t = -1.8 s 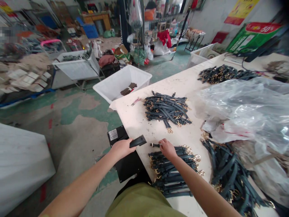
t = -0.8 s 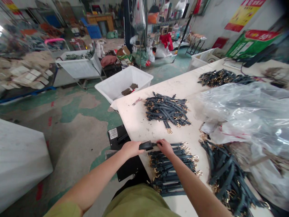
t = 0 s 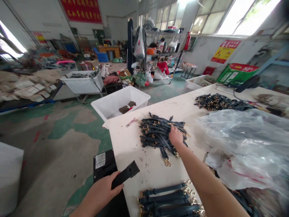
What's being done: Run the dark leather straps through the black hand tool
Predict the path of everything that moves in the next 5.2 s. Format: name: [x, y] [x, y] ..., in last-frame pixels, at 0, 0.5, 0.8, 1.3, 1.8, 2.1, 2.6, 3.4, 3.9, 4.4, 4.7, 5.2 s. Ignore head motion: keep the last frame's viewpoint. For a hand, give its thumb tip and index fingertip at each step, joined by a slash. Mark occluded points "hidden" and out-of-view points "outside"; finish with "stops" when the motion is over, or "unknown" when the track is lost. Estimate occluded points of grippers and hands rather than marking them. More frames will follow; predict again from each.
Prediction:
black hand tool: [126, 174] [120, 182] [120, 187] [120, 188] [121, 192] [137, 178] [143, 175] [126, 182] [117, 204] [116, 202] [129, 190] [142, 186]
dark leather strap with gold clasp: hidden hidden hidden [174, 146] [159, 172] [161, 172] [163, 170] [161, 172] [160, 178] [158, 186] [160, 188] [168, 189]
left hand: [122, 185]/[121, 173] [114, 196]/[115, 181] [114, 202]/[114, 186] [114, 204]/[114, 186] [119, 206]/[117, 193] [134, 189]/[131, 180] [143, 183]/[138, 175] [122, 192]/[119, 183] outside/[111, 203] outside/[111, 202] [128, 202]/[125, 191] [138, 195]/[134, 186]
right hand: [171, 132]/[171, 128] [169, 132]/[171, 131] [172, 132]/[174, 130] [167, 145]/[165, 142] [154, 170]/[154, 170] [155, 170]/[154, 170] [155, 169]/[155, 169] [153, 171]/[153, 170] [149, 176]/[149, 171] [149, 183]/[147, 180] [151, 183]/[149, 180] [152, 182]/[150, 179]

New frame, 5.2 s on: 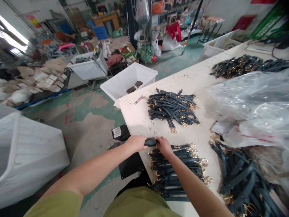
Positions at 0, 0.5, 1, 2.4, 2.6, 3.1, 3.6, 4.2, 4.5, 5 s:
black hand tool: [149, 142] [140, 139] [142, 140] [128, 155] [131, 155] [129, 156] [129, 158] [129, 157] [129, 159] [135, 152]
dark leather strap with gold clasp: [172, 146] [170, 146] [171, 145] [167, 150] [168, 149] [167, 148] [166, 149] [167, 148] [166, 149] [161, 143]
left hand: [146, 147]/[143, 143] [139, 144]/[137, 140] [141, 146]/[139, 141] [125, 164]/[124, 156] [127, 164]/[125, 156] [127, 165]/[126, 157] [125, 168]/[124, 159] [125, 167]/[124, 158] [125, 168]/[124, 159] [134, 160]/[131, 153]
right hand: [158, 142]/[156, 141] [159, 142]/[157, 141] [158, 142]/[156, 141] [151, 149]/[150, 147] [151, 149]/[150, 147] [150, 149]/[150, 146] [149, 149]/[148, 147] [150, 146]/[150, 145] [148, 148]/[148, 147] [155, 144]/[154, 142]

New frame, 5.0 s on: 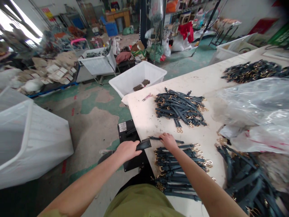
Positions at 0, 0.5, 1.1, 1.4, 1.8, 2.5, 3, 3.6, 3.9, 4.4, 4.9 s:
black hand tool: [143, 145] [159, 138] [152, 127] [147, 128] [142, 132] [157, 128] [155, 128] [151, 125] [141, 131] [139, 138] [145, 138]
dark leather strap with gold clasp: [167, 140] [172, 140] [177, 142] stops
dark leather strap with gold clasp: hidden hidden [199, 96] [197, 94] [171, 123] [183, 124] [186, 125] [182, 127] [177, 131] [171, 134] [173, 133]
left hand: [142, 152]/[139, 146] [157, 142]/[153, 138] [150, 132]/[148, 128] [144, 133]/[143, 128] [140, 138]/[137, 135] [155, 132]/[151, 129] [157, 131]/[152, 129] [149, 127]/[145, 126] [138, 135]/[136, 132] [137, 145]/[135, 139] [145, 143]/[142, 139]
right hand: [161, 140]/[160, 138] [163, 138]/[161, 136] [185, 105]/[184, 103] [188, 102]/[187, 101] [160, 131]/[158, 128] [163, 130]/[161, 129] [164, 130]/[161, 127] [163, 130]/[161, 129] [160, 133]/[160, 132] [157, 137]/[156, 137] [160, 136]/[159, 134]

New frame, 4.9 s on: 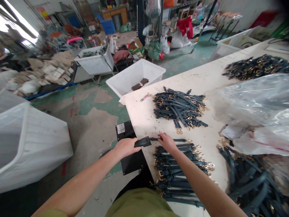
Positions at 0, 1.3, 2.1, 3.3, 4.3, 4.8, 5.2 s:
black hand tool: [142, 142] hidden [139, 133] [133, 140] [147, 138] [153, 135] [146, 134]
dark leather strap with gold clasp: [171, 140] [174, 140] [175, 144] stops
dark leather strap with gold clasp: hidden hidden [170, 116] [167, 132] [170, 133] stops
right hand: [159, 139]/[158, 137] [161, 140]/[160, 138] [162, 116]/[162, 115] [149, 138]/[151, 136] [158, 134]/[158, 134] stops

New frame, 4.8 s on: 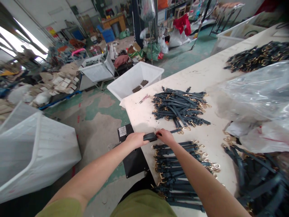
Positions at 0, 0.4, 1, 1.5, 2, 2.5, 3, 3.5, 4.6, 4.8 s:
black hand tool: [149, 137] [143, 136] [132, 145] [135, 147] [135, 149] [134, 150] [132, 152] [143, 145] [144, 138] [142, 143]
dark leather strap with gold clasp: [171, 132] [170, 132] [167, 140] [165, 140] [166, 140] [165, 140] [162, 142] [168, 142] [173, 141] [172, 141]
left hand: [148, 142]/[144, 138] [141, 141]/[139, 138] [129, 153]/[128, 147] [131, 155]/[129, 150] [131, 157]/[129, 151] [130, 158]/[128, 152] [129, 161]/[127, 155] [141, 152]/[139, 147] [143, 145]/[141, 139] [141, 149]/[139, 143]
right hand: [157, 135]/[157, 135] [157, 135]/[157, 135] [157, 142]/[159, 138] [152, 140]/[152, 141] [154, 137]/[155, 137] [152, 143]/[151, 140] [147, 146]/[149, 140] [157, 142]/[156, 141] stops

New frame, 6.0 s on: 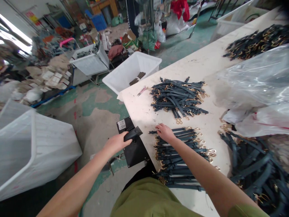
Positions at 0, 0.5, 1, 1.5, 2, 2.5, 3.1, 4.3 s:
black hand tool: [133, 134] [130, 138] [145, 135] [139, 129] [137, 132] [139, 126] [136, 136] [156, 131]
dark leather strap with gold clasp: [172, 130] [169, 132] [171, 132] [180, 128] [184, 150] [177, 140] stops
dark leather strap with gold clasp: hidden hidden hidden hidden hidden [173, 100] [170, 125] [172, 128]
left hand: [131, 141]/[129, 134] [128, 146]/[128, 139] [143, 142]/[141, 138] [138, 135]/[137, 129] [135, 139]/[135, 131] [136, 132]/[136, 125] [133, 143]/[133, 136] [156, 136]/[151, 133]
right hand: [158, 131]/[156, 129] [147, 134]/[150, 131] [156, 133]/[154, 133] [164, 129]/[164, 129] [171, 149]/[170, 150] [169, 99]/[169, 97] [174, 124]/[174, 124] [163, 129]/[162, 128]

